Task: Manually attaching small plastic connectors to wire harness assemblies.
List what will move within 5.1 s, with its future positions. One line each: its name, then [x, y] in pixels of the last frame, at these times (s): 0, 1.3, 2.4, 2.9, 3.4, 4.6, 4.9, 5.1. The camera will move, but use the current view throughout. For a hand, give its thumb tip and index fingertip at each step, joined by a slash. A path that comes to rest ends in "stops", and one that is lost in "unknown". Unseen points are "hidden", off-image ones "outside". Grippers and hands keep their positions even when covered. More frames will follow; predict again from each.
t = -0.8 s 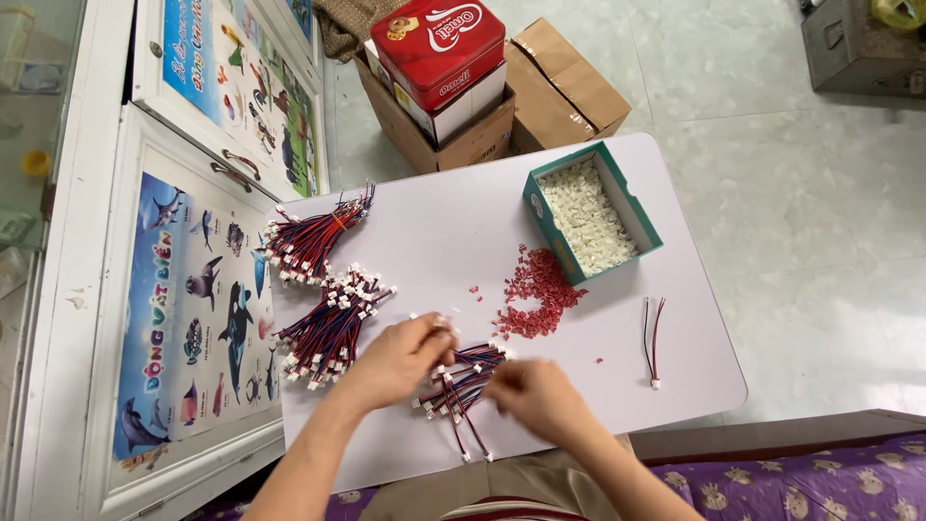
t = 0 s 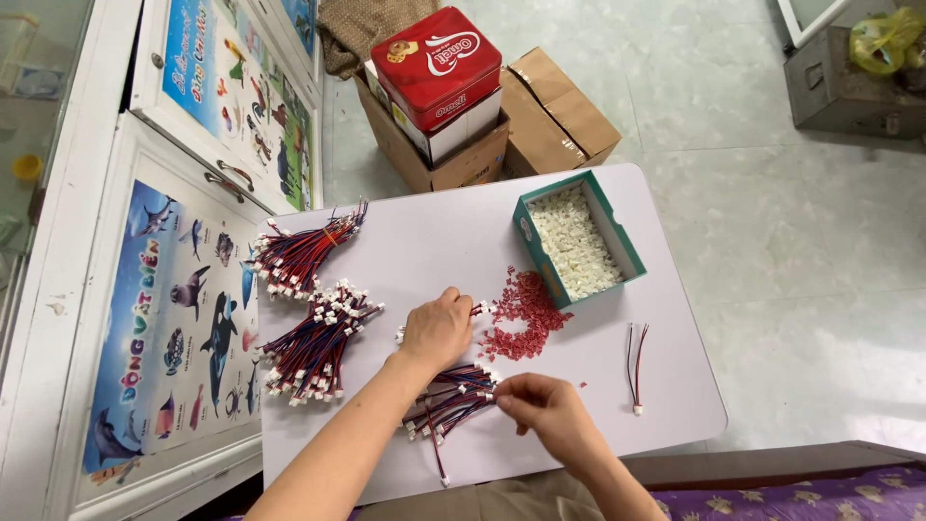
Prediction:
small bunch of red and blue wires with white connectors: [451, 318] [454, 357] [401, 349] [454, 307] [455, 321] [456, 342] [432, 310] [452, 306]
left hand: [466, 320]/[462, 313] [487, 365]/[487, 357] [424, 342]/[425, 356] [465, 307]/[460, 302] [481, 336]/[481, 330] [473, 347]/[471, 342] [444, 317]/[438, 313] [461, 315]/[455, 302]
right hand: [500, 401]/[496, 399] [509, 353]/[504, 363] [446, 475]/[462, 463] [493, 416]/[493, 415] [503, 357]/[505, 341] [488, 350]/[481, 354] [469, 386]/[473, 384] [470, 394]/[474, 391]

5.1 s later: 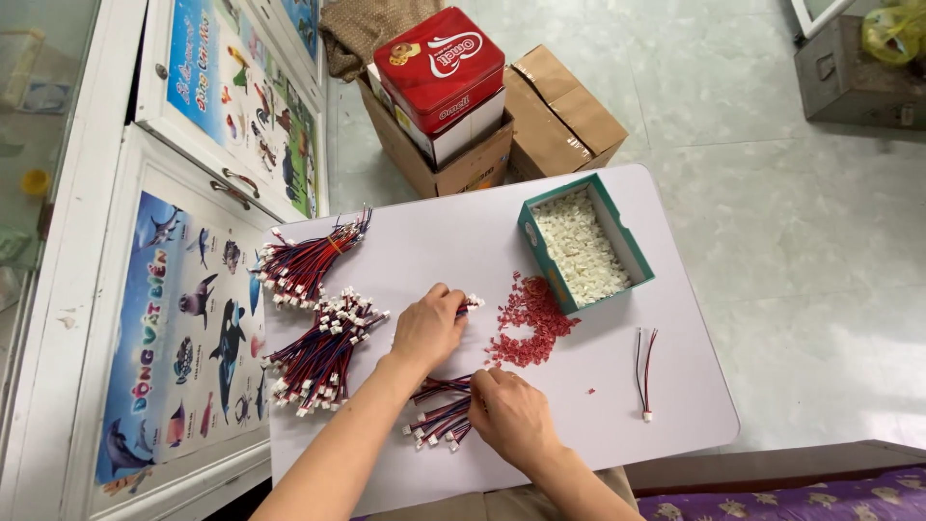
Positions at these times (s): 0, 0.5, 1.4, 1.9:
small bunch of red and blue wires with white connectors: [457, 308] [470, 343] [466, 359] [457, 361]
left hand: [466, 317]/[460, 303] [488, 347]/[485, 344] [491, 369]/[491, 362] [484, 371]/[490, 362]
right hand: [477, 396]/[481, 393] [502, 354]/[493, 361] [506, 363]/[501, 361] [502, 363]/[491, 371]

